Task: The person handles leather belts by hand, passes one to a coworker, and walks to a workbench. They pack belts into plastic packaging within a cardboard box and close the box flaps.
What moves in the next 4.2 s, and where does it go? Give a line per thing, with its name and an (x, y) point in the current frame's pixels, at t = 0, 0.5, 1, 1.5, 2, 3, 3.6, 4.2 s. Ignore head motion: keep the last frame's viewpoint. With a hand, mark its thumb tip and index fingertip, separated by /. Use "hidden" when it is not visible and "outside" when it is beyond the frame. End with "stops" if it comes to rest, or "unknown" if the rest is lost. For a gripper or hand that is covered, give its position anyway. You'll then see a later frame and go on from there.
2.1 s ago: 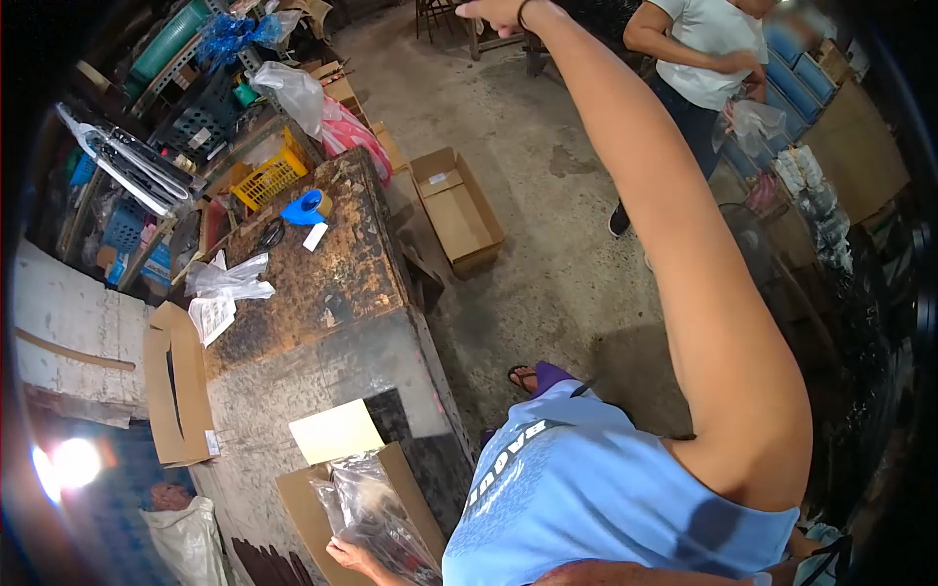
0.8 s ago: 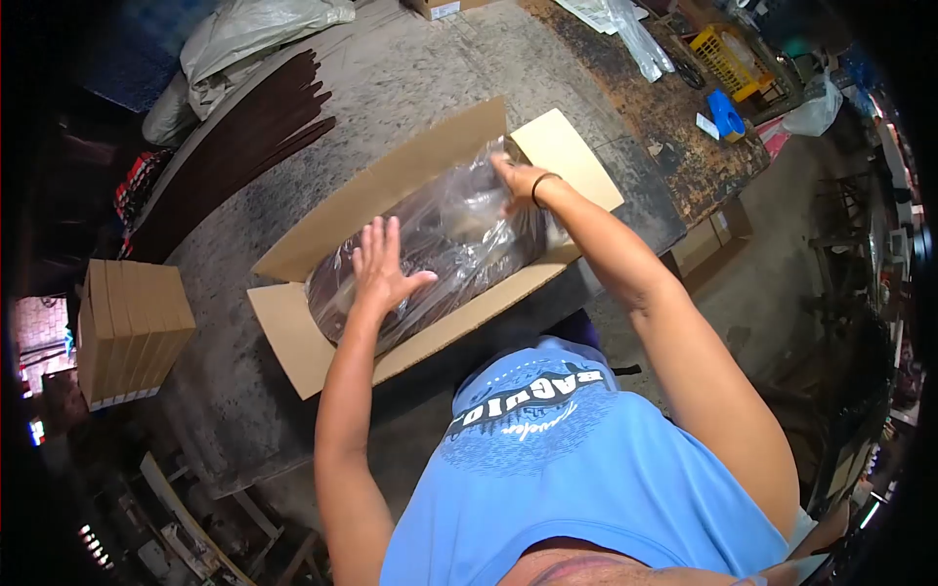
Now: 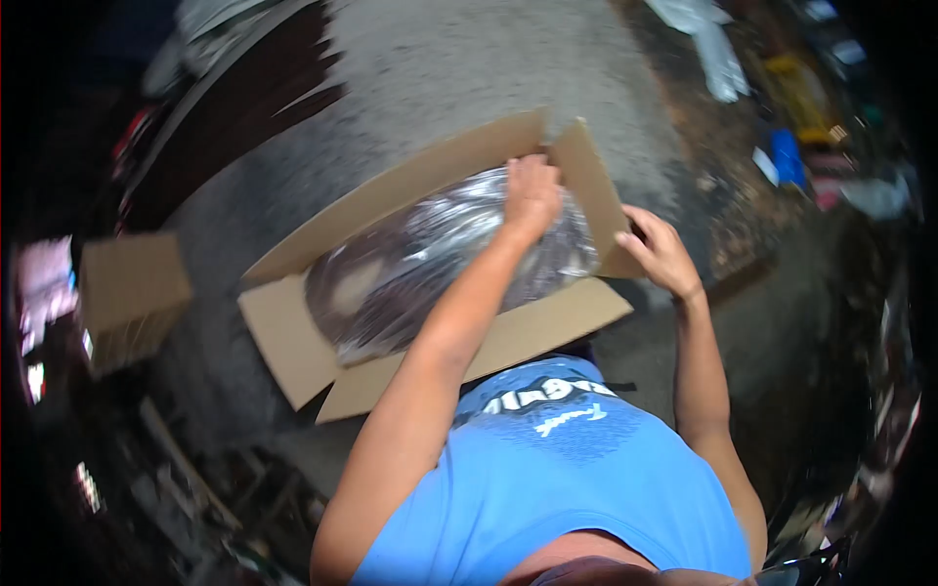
long brown cardboard box: (440, 267) (413, 282) (448, 260) (448, 260) (448, 260) (448, 260) (448, 260) (459, 262)
clear plastic bag of brown belts: (447, 264) (410, 284) (532, 287) (590, 239) (590, 228) (467, 284) (439, 277) (448, 257)
left hand: (557, 193)/(551, 175) (370, 365)/(359, 345) (510, 298)/(505, 273) (565, 262)/(534, 238) (572, 246)/(561, 258) (492, 269)/(511, 281) (528, 322)/(503, 278) (554, 190)/(547, 174)
right hand: (619, 238)/(624, 205) (551, 271)/(561, 229) (666, 219)/(665, 204) (763, 167)/(763, 151) (753, 176)/(754, 162) (575, 236)/(563, 227) (511, 220)/(511, 209) (635, 236)/(642, 213)

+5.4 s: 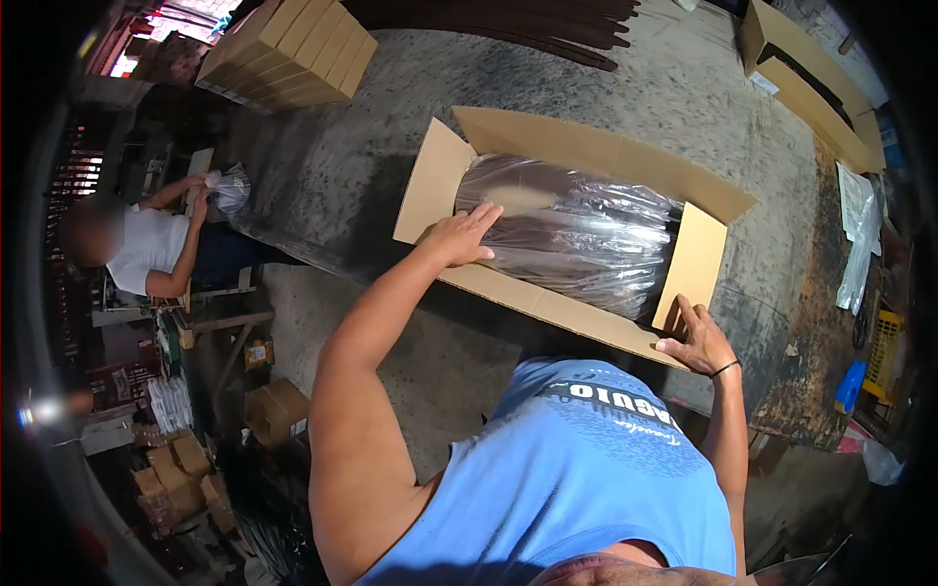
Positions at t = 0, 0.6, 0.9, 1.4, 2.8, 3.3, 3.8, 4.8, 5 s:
long brown cardboard box: (569, 237) (587, 229) (591, 229) (596, 224) (654, 301) (707, 357) (724, 384) (727, 397) (728, 400)
clear plastic bag of brown belts: (566, 237) (580, 228) (599, 226) (599, 226) hidden hidden hidden hidden hidden
left hand: (486, 252)/(492, 213) (465, 229)/(485, 217) (444, 184)/(432, 148) (499, 270)/(492, 238) (544, 246)/(507, 209) (614, 303)/(591, 261) (701, 373)/(720, 338) (706, 385)/(727, 350) (708, 386)/(728, 344)
right hand: (658, 349)/(684, 296) (653, 392)/(664, 330) (655, 382)/(663, 330) (672, 314)/(680, 297) (689, 338)/(712, 311) (673, 370)/(703, 350) (696, 388)/(724, 376) (594, 485)/(598, 486) (594, 497)/(595, 497)

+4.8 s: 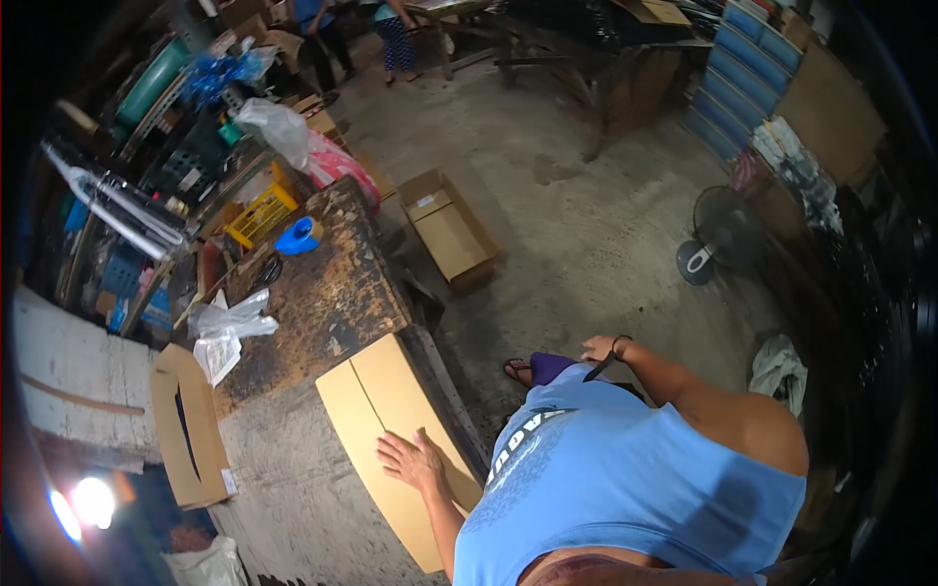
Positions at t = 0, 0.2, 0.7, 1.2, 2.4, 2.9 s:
long brown cardboard box: (396, 447) (397, 442) (398, 409) (414, 356) hidden hidden
left hand: (417, 431)/(384, 436) (416, 427)/(382, 439) (396, 409)/(367, 431) (496, 250)/(481, 250) outside outside
right hand: (583, 361)/(583, 344) (590, 351)/(593, 336) (606, 294)/(609, 292) (613, 222)/(615, 220) (485, 38)/(489, 35) outside

